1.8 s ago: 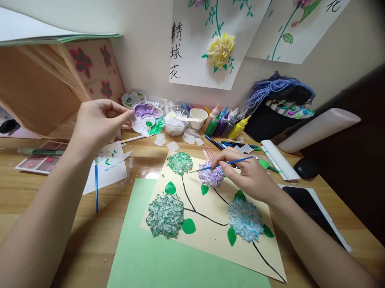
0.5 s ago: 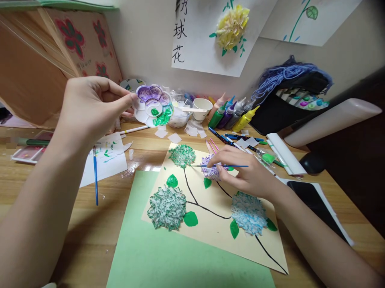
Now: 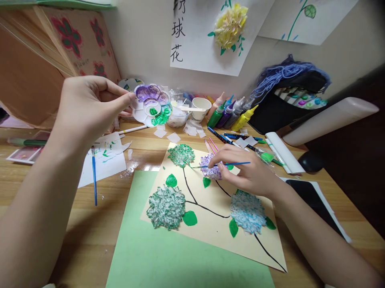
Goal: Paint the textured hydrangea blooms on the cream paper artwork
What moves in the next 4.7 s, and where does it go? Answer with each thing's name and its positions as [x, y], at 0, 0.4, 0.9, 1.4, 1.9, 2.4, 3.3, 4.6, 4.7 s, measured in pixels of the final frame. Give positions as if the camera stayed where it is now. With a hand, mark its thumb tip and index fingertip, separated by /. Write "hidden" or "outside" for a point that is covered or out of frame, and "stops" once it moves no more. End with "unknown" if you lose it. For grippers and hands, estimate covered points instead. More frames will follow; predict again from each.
flower-shaped paint palette: [152, 106] [151, 105] [151, 105] [151, 104] [150, 103] [150, 103] [150, 104] [163, 117] [172, 125]
thin blue paintbrush: [220, 165] [224, 164] [223, 165] [220, 165] [218, 165] [223, 165] [227, 163] [264, 148] [262, 144]
left hand: [138, 97]/[133, 99] [135, 97]/[132, 98] [137, 97]/[134, 97] [134, 98]/[133, 97] [134, 98]/[132, 97] [132, 97]/[131, 95] [132, 96]/[132, 95] [152, 107]/[149, 110] [161, 117]/[159, 119]
right hand: [219, 164]/[210, 170] [223, 163]/[214, 169] [221, 165]/[217, 172] [216, 167]/[210, 171] [216, 168]/[211, 171] [220, 166]/[216, 172] [223, 162]/[218, 170] [258, 144]/[237, 152] [272, 140]/[246, 146]

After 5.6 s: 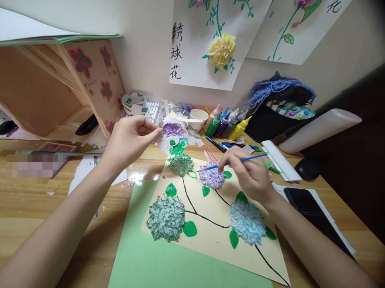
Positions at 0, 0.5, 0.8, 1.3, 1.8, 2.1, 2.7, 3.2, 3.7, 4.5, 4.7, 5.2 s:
flower-shaped paint palette: [173, 138] [171, 137] [171, 136] [171, 137] [171, 136] [171, 136] [170, 136] [170, 135] [170, 136] [171, 136] [170, 137] [179, 148]
thin blue paintbrush: [232, 162] [219, 165] [219, 166] [218, 167] [218, 167] [217, 166] [220, 165] [221, 167] [220, 168] [220, 168] [218, 168] [238, 164]
left hand: [162, 132]/[161, 133] [162, 131]/[160, 131] [162, 129]/[159, 131] [160, 129]/[159, 130] [161, 127]/[158, 130] [160, 127]/[157, 129] [160, 128]/[157, 130] [159, 128]/[156, 129] [159, 128]/[157, 130] [160, 129]/[157, 129] [161, 130]/[158, 131] [171, 140]/[167, 144]
right hand: [232, 157]/[222, 171] [215, 162]/[210, 174] [216, 161]/[211, 175] [216, 162]/[212, 174] [216, 163]/[213, 176] [215, 163]/[210, 174] [218, 162]/[214, 173] [217, 162]/[215, 175] [217, 163]/[213, 176] [215, 165]/[212, 177] [215, 166]/[212, 178] [232, 164]/[221, 164]

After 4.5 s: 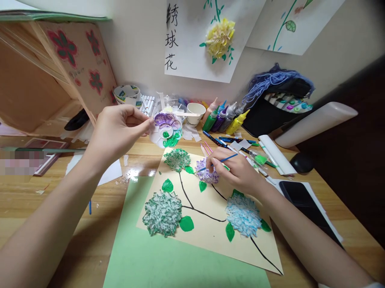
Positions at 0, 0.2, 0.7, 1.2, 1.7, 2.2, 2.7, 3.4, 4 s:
flower-shaped paint palette: [165, 130] [165, 131] [174, 143] [175, 142] [153, 121] stops
thin blue paintbrush: [217, 163] [215, 163] [235, 159] [231, 162] [209, 190] [191, 188] [189, 187] stops
left hand: [154, 122]/[151, 123] [155, 124]/[152, 125] [166, 134]/[162, 139] [166, 134]/[163, 138] [141, 113]/[138, 116] stops
right hand: [212, 160]/[209, 172] [211, 161]/[209, 172] [229, 158]/[217, 158] [223, 161]/[211, 162] [204, 190]/[191, 192] [190, 189]/[178, 188] [189, 188]/[178, 185] [187, 191]/[177, 186] [190, 188]/[177, 186]

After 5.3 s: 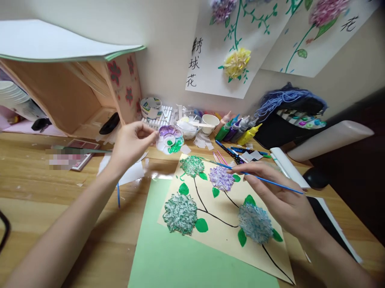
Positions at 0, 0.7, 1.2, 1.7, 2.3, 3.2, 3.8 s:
flower-shaped paint palette: [170, 140] [166, 149] [167, 150] stops
thin blue paintbrush: [253, 176] [201, 170] [208, 167] [201, 182] [196, 182] [201, 185] [207, 181]
left hand: [160, 133]/[157, 137] [157, 149]/[155, 152] [158, 150]/[156, 153] stops
right hand: [247, 177]/[234, 172] [195, 168]/[186, 165] [204, 166]/[194, 165] [199, 181]/[190, 179] [194, 182]/[186, 179] [200, 182]/[190, 185] [208, 178]/[199, 184]

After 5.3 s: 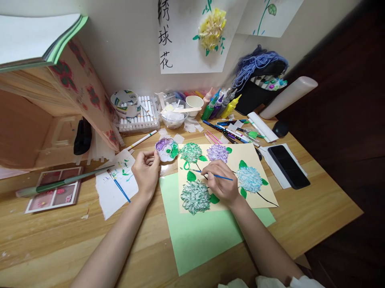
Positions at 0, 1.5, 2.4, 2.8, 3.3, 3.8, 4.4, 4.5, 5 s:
thin blue paintbrush: [211, 174] [209, 173] [217, 172] [205, 170] [209, 171] [211, 169] [208, 173] [209, 173] [211, 173]
right hand: [209, 173]/[202, 176] [209, 171]/[200, 174] [214, 170]/[202, 170] [203, 171]/[192, 166] [210, 171]/[201, 174] [211, 169]/[202, 172] [206, 172]/[198, 175] [208, 172]/[199, 174] [211, 170]/[202, 176]

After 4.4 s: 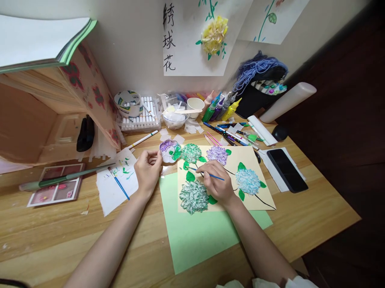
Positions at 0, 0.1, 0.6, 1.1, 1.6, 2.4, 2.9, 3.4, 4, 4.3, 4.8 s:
thin blue paintbrush: [206, 174] [208, 174] [210, 173] [211, 170] [211, 169] [210, 174] [217, 173] [210, 172] [215, 168] stops
right hand: [205, 173]/[197, 175] [206, 172]/[198, 174] [210, 171]/[201, 176] [212, 168]/[204, 173] [211, 169]/[202, 171] [209, 173]/[200, 175] [214, 171]/[202, 172] [207, 170]/[197, 168] [217, 165]/[207, 172] stops

